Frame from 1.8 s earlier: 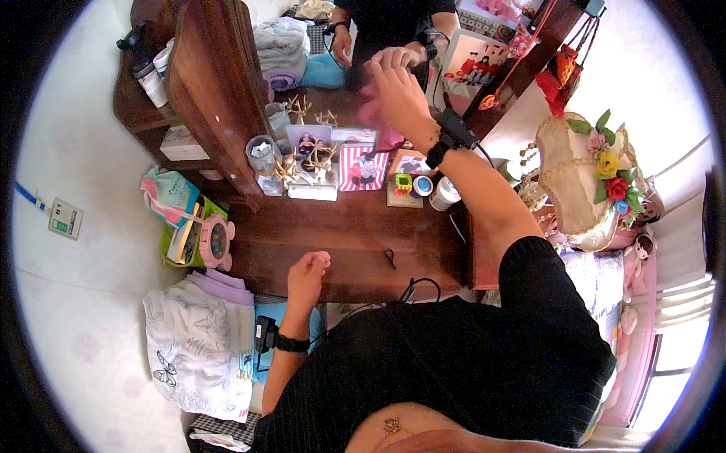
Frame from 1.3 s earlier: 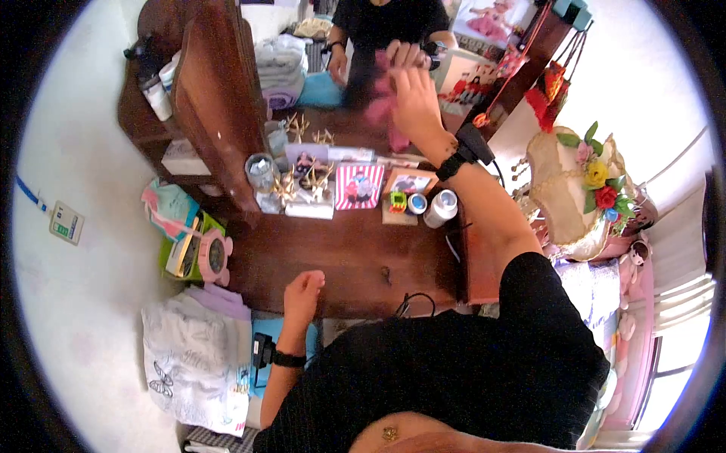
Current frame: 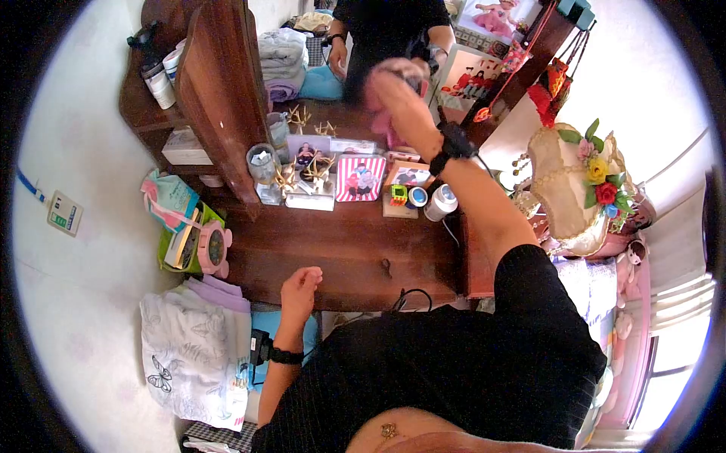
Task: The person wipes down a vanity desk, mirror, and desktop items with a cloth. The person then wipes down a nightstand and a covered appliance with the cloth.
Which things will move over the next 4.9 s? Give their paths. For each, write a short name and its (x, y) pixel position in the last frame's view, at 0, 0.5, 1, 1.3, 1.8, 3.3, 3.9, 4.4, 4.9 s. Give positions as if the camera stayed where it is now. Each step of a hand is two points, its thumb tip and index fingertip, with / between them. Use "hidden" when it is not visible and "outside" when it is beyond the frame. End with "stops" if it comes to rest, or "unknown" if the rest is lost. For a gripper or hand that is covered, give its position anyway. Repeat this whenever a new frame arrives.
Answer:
pink and dark gray cloth: (388, 104) (388, 99) (391, 107) (387, 107) (385, 107) (416, 22) (398, 101) (395, 92) (382, 23)
left hand: (314, 270)/(319, 271) (318, 266)/(323, 267) (325, 264)/(329, 265) (325, 265)/(328, 266) (328, 266)/(331, 267) (331, 262)/(335, 263) (328, 271)/(330, 272) (324, 270)/(327, 272) (326, 263)/(328, 264)
right hand: (389, 104)/(377, 83) (394, 100)/(385, 78) (394, 101)/(387, 79) (391, 107)/(383, 84) (391, 106)/(379, 81) (434, 20)/outside (411, 83)/(403, 62) (405, 92)/(397, 70) (398, 5)/outside

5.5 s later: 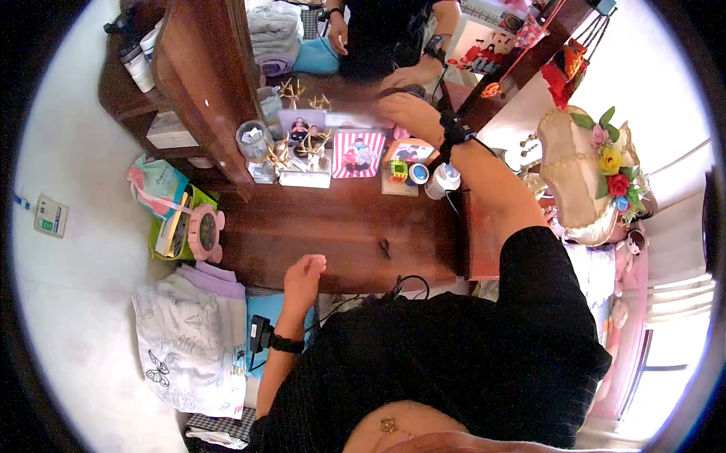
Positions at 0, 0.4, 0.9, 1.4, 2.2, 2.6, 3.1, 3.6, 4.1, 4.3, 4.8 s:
pink and dark gray cloth: (399, 111) (444, 127) (461, 118) (460, 122) (506, 77) (496, 138) (595, 34) (561, 18) (509, 75) (486, 114) (466, 151)
left hand: (319, 259)/(322, 261) (329, 260)/(333, 260) (336, 263)/(339, 263) (335, 264)/(337, 266) (357, 250)/(357, 251) (389, 237)/(388, 238) (395, 238)/(394, 240) (392, 235)/(393, 238) (383, 241)/(381, 244) (375, 249)/(374, 250) (385, 226)/(386, 226)
right hand: (392, 119)/(380, 109) (433, 132)/(434, 129) (463, 115)/(462, 108) (450, 126)/(452, 121) (509, 88)/(530, 64) (507, 133)/(511, 111) (611, 41)/(628, 25) (571, 29)/(579, 9) (515, 90)/(529, 70) (488, 115)/(504, 105) (476, 140)/(475, 130)

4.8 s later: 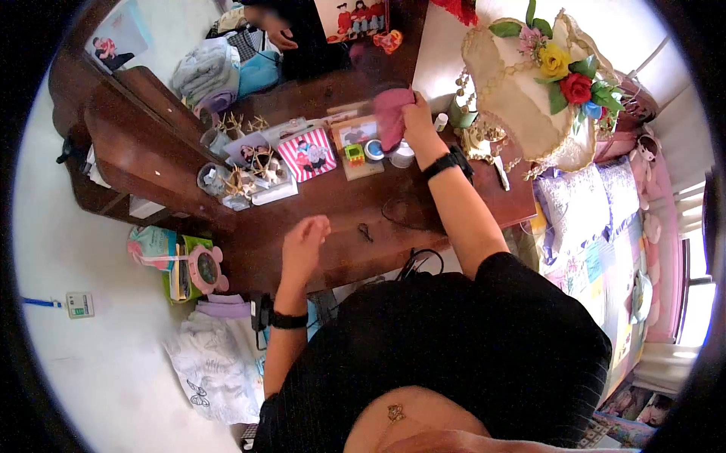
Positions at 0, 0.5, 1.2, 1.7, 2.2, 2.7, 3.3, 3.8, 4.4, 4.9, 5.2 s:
pink and dark gray cloth: (392, 116) (271, 74) hidden hidden hidden (101, 120) (161, 176) (232, 238) (276, 214) (234, 247) (226, 239)
left hand: (320, 222)/(326, 221) (261, 57)/(256, 53) unknown
right hand: (397, 100)/(395, 90) (335, 142)/(334, 62) (437, 120)/(415, 103) (342, 82)/(314, 72) (324, 93)/(300, 86) (299, 127)/(278, 123) (347, 157)/(331, 153) (361, 181)/(351, 177) (367, 202)/(359, 198) (347, 206)/(340, 204) (336, 210)/(328, 208)

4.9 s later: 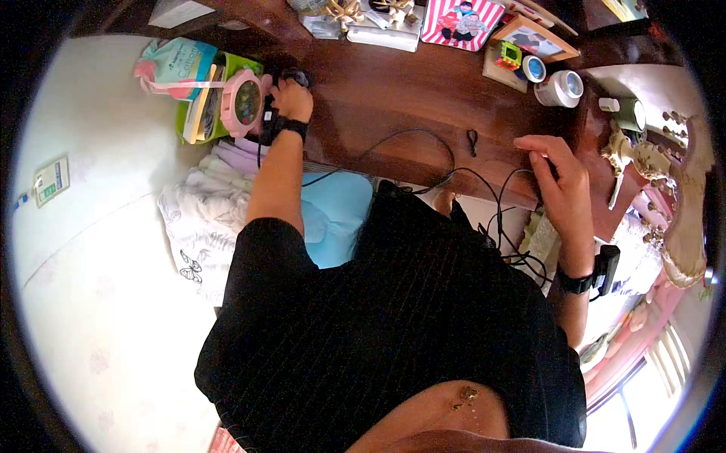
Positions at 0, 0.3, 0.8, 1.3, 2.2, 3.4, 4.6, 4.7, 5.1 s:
pink and dark gray cloth: (292, 82) (282, 67) (287, 106) (439, 117) (543, 150) (478, 136) (385, 164) (386, 166) (392, 162)
small black hair tie: (472, 142) (472, 142) (472, 142) (472, 142) (472, 142) hidden (400, 146) (401, 148) (405, 126)
left hand: (302, 91)/(291, 84) (297, 77)/(289, 82) (304, 114)/(290, 106) (440, 131)/(434, 118) (544, 161)/(549, 148) (462, 145)/(478, 138) (382, 177)/(398, 159) stops
right hand: (536, 154)/(527, 142) (514, 142)/(503, 130) (538, 174)/(531, 164) (584, 243)/(580, 234) (597, 287)/(596, 280) (497, 203)/(499, 183) (420, 159)/(407, 151) (425, 162)/(410, 152) (474, 143)/(469, 127)

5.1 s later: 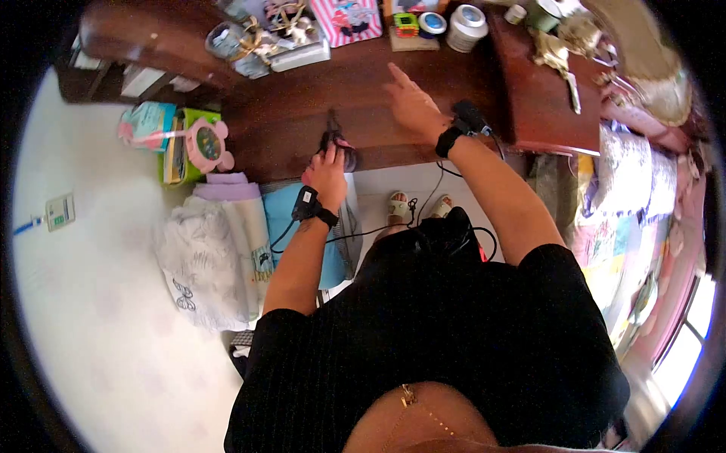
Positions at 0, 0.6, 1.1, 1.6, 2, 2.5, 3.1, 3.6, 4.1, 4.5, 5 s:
pink and dark gray cloth: (337, 153) (360, 140) (347, 177) (399, 136) (549, 149) (585, 161) (593, 166) (591, 164) (587, 155) (588, 178) (586, 337)
small red plastic chair: (483, 253) (483, 253) (483, 253) (483, 253) (483, 253) (483, 253) (456, 281) (458, 273) (452, 333) (439, 372) (418, 372)
left hand: (336, 169)/(340, 150) (352, 156)/(362, 134) (340, 200)/(340, 170) (396, 156)/(391, 128) (530, 156)/(554, 146) (578, 155)/(589, 161) (586, 161)/(597, 165) (584, 159)/(596, 166) (582, 151)/(588, 154) (592, 183)/(588, 179) (586, 341)/(584, 337)
right hand: (398, 103)/(389, 93) (432, 153)/(423, 137) (362, 145)/(344, 133) (421, 139)/(418, 131) (545, 236)/(543, 225) (539, 307)/(541, 302) (469, 323)/(470, 325) (475, 313)/(469, 314) (456, 367)/(453, 366) (438, 400)/(431, 400) (407, 402)/(404, 403)

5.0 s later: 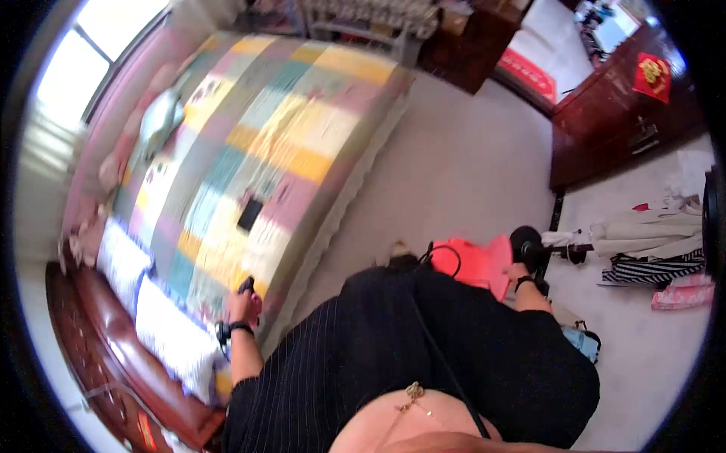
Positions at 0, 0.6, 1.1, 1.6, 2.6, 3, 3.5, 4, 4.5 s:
pink and dark gray cloth: (250, 298) (325, 142) (403, 47) (446, 19) (479, 7) outside (506, 4) (502, 0) (515, 5)
small red plastic chair: (471, 265) (494, 199) (516, 142) (512, 116) (523, 102) (526, 100) (530, 72) stops
left hand: (249, 291)/(253, 294) (325, 132)/(326, 138) (407, 41)/(402, 45) (447, 14)/(440, 19) (480, 5)/(474, 3) outside (513, 5)/outside outside (489, 4)/outside
right hand: (505, 275)/(508, 271) (523, 211)/(524, 209) (536, 148)/(539, 153) (529, 115)/(531, 119) (538, 98)/(542, 95) (538, 98)/(544, 96) (531, 26)/(534, 23) outside (510, 3)/(518, 4)

